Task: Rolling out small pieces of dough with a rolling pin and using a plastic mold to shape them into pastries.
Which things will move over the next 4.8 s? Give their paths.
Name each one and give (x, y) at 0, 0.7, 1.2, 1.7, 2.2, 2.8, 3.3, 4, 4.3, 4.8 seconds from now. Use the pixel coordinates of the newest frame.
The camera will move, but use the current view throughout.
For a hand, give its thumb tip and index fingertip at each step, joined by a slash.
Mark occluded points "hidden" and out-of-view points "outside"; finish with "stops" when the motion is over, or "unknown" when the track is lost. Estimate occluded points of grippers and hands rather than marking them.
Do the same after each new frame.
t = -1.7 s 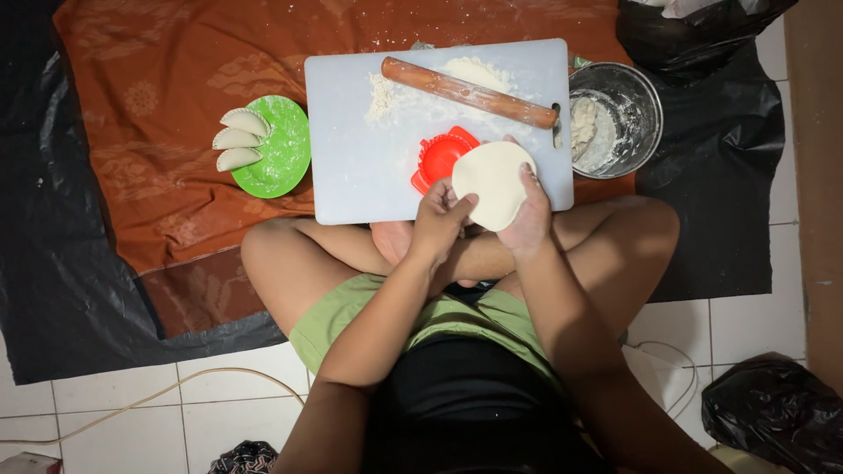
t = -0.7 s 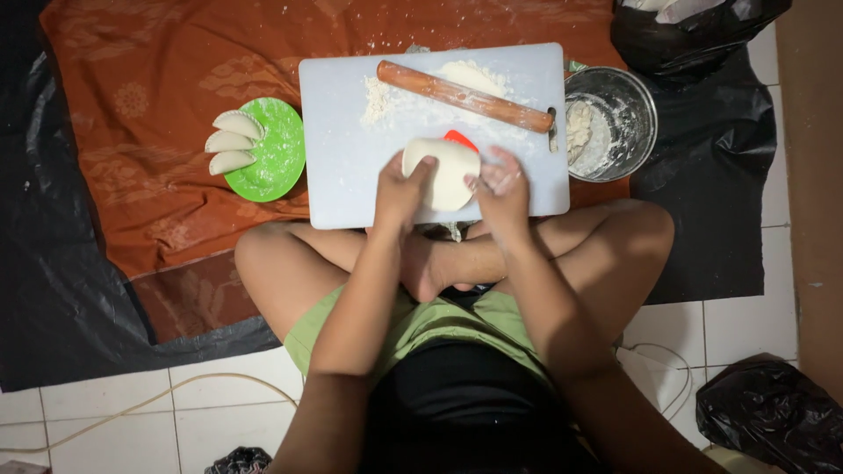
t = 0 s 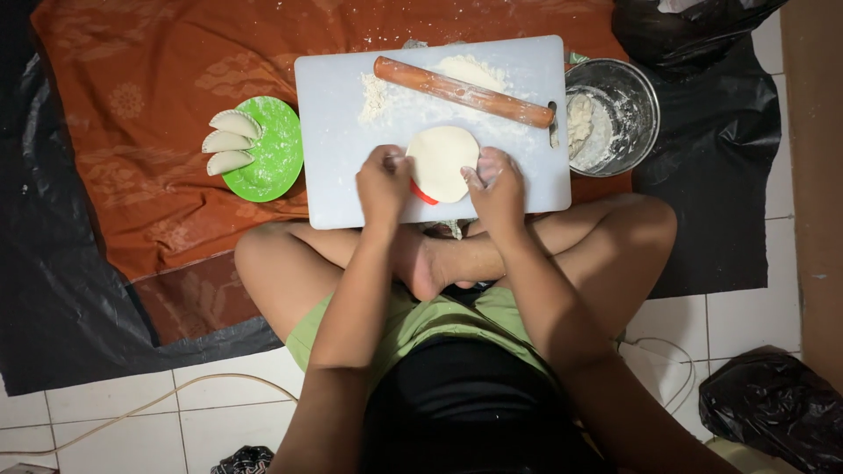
red plastic pastry mold: (424, 195) hidden hidden hidden (409, 167) (412, 159) (439, 167) (436, 167) (439, 170) (418, 176)
dough wrapper pastry: (443, 163) (441, 159) (444, 177) (445, 179) (444, 174) (444, 174) (443, 172) (440, 168) (444, 172) (449, 189)
left hand: (406, 162)/(400, 155) (426, 170)/(404, 145) (434, 172)/(421, 153) (441, 173)/(432, 161) (435, 166)/(423, 158) (434, 165)/(422, 156) (439, 185)/(419, 155) (423, 167)/(413, 150) (432, 183)/(412, 154) (439, 185)/(429, 167)
right hand: (462, 171)/(483, 151) (448, 153)/(446, 116) (447, 165)/(443, 139) (453, 170)/(453, 152) (453, 172)/(455, 143) (445, 169)/(457, 146) (447, 183)/(468, 136) (450, 188)/(478, 128) (456, 181)/(477, 131) (450, 178)/(465, 159)

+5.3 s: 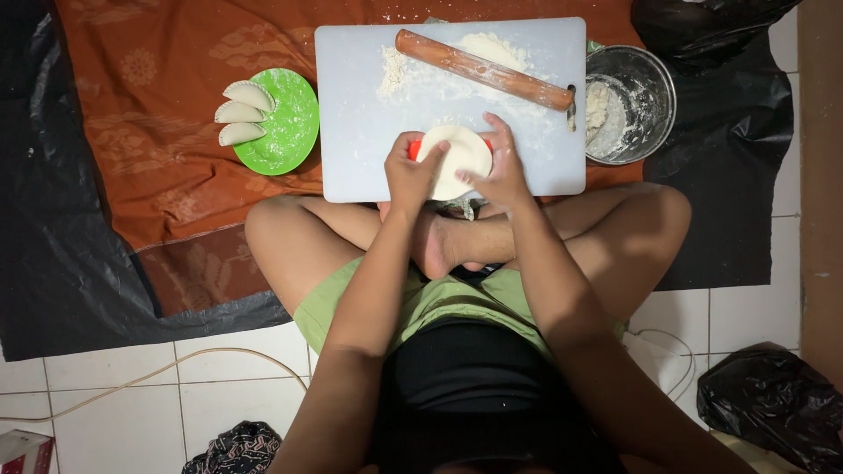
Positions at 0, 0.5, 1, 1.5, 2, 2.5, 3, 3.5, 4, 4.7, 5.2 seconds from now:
red plastic pastry mold: (450, 155) (454, 144) (452, 141) (428, 147) (432, 148) (427, 143) (456, 141) (448, 151) (458, 156) (455, 154) (447, 158)
dough wrapper pastry: (454, 161) (457, 146) (457, 140) (464, 155) (462, 164) (461, 158) (460, 143) (453, 140) (452, 130) (450, 126) (443, 127)
left hand: (444, 144)/(428, 139) (446, 156)/(410, 116) (438, 145)/(416, 121) (442, 151)/(430, 127) (459, 152)/(443, 137) (451, 145)/(440, 135) (416, 134)/(416, 123) (456, 180)/(443, 132) (464, 172)/(449, 137) (461, 156)/(450, 135) (444, 154)/(438, 136)
right hand: (457, 175)/(488, 115) (468, 166)/(494, 107) (467, 162)/(492, 108) (464, 155)/(483, 123) (460, 150)/(472, 137) (469, 152)/(473, 129) (484, 148)/(496, 109) (473, 138)/(473, 108) (502, 107)/(474, 136) (497, 105)/(470, 133) (461, 132)/(460, 114)

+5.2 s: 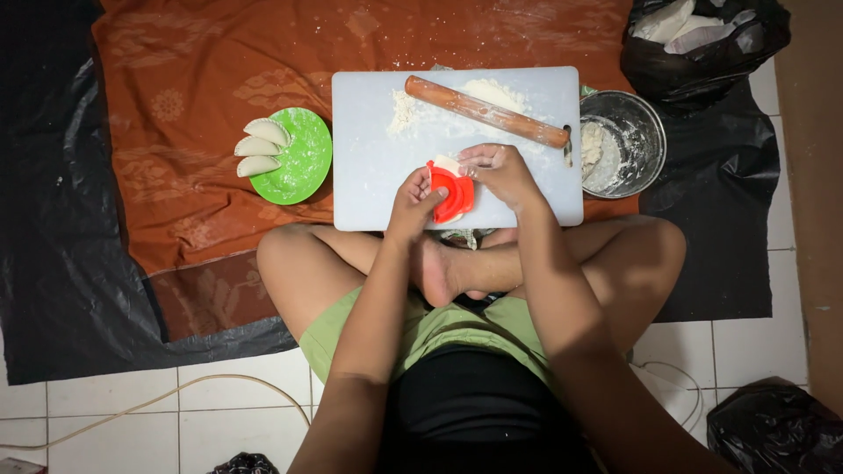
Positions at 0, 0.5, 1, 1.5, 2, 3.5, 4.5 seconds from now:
red plastic pastry mold: (450, 195) (450, 203) (425, 183) (425, 189) (438, 199) (442, 173) (439, 159)
dough wrapper pastry: (447, 167) hidden hidden hidden hidden (396, 183) (282, 125)
dough scrap: hidden (450, 177) (460, 184) (492, 164) (492, 164) (492, 164) hidden
left hand: (448, 191)/(443, 175) (452, 197)/(444, 186) (412, 178)/(409, 169) (406, 179)/(413, 161) (436, 193)/(403, 156) (394, 177)/(392, 160) (289, 120)/(273, 115)
right hand: (463, 172)/(463, 156) (452, 187)/(447, 171) (469, 172)/(474, 163) (444, 196)/(449, 183) (456, 201)/(461, 196) (467, 177)/(471, 176) (457, 153)/(468, 144)

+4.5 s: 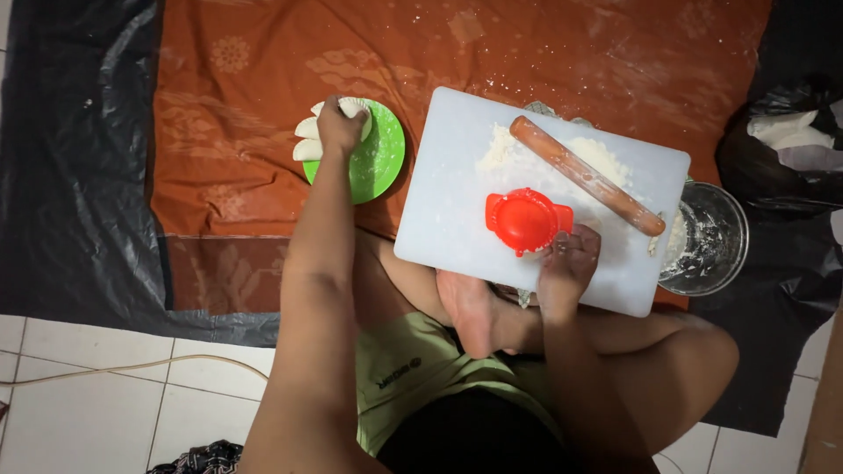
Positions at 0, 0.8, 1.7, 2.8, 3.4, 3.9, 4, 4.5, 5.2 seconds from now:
red plastic pastry mold: (526, 220) (524, 220) (517, 228) (457, 138) stops
dough wrapper pastry: (354, 113) (371, 147) (397, 182) (397, 182) (395, 166) (383, 167) (390, 167) (384, 155) (399, 157)
left hand: (365, 112)/(348, 101) (378, 150)/(368, 140) (511, 214)/(517, 187) (428, 187)/(433, 187) (400, 177)/(392, 155) (373, 153)/(377, 153) (387, 159)/(387, 154) (386, 156)/(368, 128) (394, 165)/(395, 142)
right hand: (558, 231)/(573, 226) (566, 229)/(577, 227) (557, 228)/(566, 221) (547, 251)/(557, 233) (542, 250)/(561, 237) stops

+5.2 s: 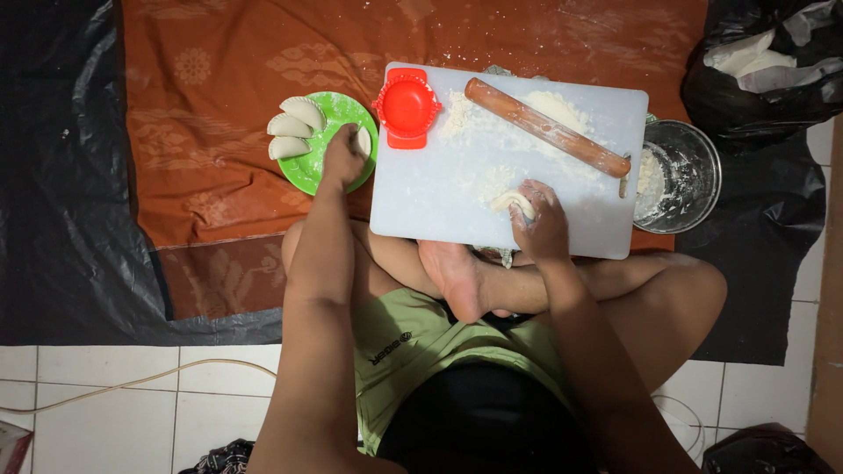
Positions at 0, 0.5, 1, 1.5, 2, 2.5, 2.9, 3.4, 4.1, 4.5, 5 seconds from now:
dough scrap: (514, 201) (512, 202) (514, 202) (510, 201) (530, 202) (534, 194) stops
dough lump: (648, 178) (648, 178) (648, 178) (648, 178) (648, 178) (648, 178) (640, 165) (631, 180) (628, 179) (619, 180) (640, 177)
left hand: (358, 150)/(356, 127) (369, 156)/(360, 137) (377, 162)/(372, 137) (319, 136)/(313, 109) (521, 218)/(526, 188) (528, 201)/(540, 181) (540, 198)/(540, 183) (541, 197)/(540, 182) (541, 197)/(539, 184) stops
right hand: (511, 207)/(521, 193) (509, 207)/(521, 194) (511, 207)/(522, 192) (518, 218)/(528, 192) (520, 218)/(546, 179) (678, 158)/(689, 149) (629, 160)/(655, 153) (631, 165)/(631, 163) (646, 173)/(643, 167) (636, 168)/(648, 165) (681, 165)/(695, 153)

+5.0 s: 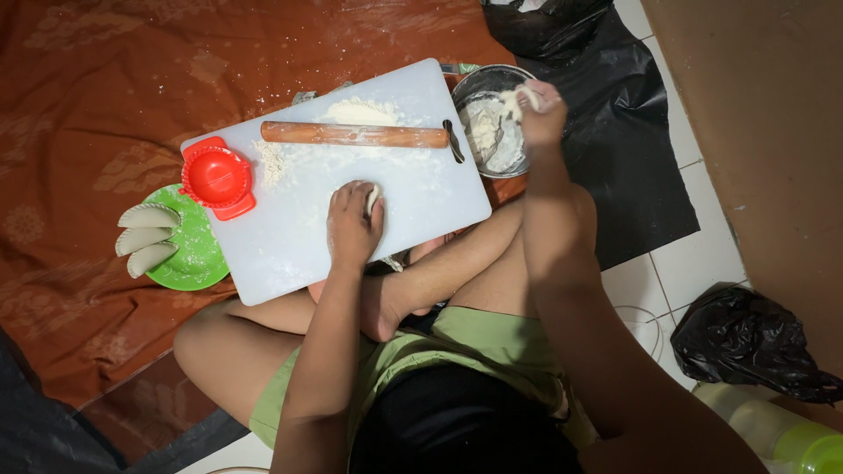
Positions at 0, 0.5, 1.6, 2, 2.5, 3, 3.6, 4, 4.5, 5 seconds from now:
dough scrap: (373, 199) (346, 191) (343, 212) (347, 227) (373, 212) (378, 219) (334, 233) (357, 215) (352, 218) (375, 207)
dough lump: (490, 126) (485, 125) (486, 136) (486, 136) (486, 136) (486, 136) (486, 136) (489, 109) (484, 124) (479, 142)
left hand: (379, 202)/(371, 186) (353, 191)/(333, 179) (315, 187)/(344, 196) (329, 188)/(351, 211) (353, 185)/(368, 212) (348, 187)/(371, 200) (281, 197)/(322, 225) (323, 183)/(349, 195) (327, 182)/(331, 199) (345, 194)/(345, 186)
right hand: (521, 98)/(529, 82) (496, 126)/(495, 97) (346, 225)/(350, 196) (355, 221)/(353, 203) (373, 210)/(370, 197) (383, 211)/(380, 196) (530, 103)/(536, 87) (491, 113)/(492, 112) (486, 120)/(483, 104) (411, 142)/(380, 163)

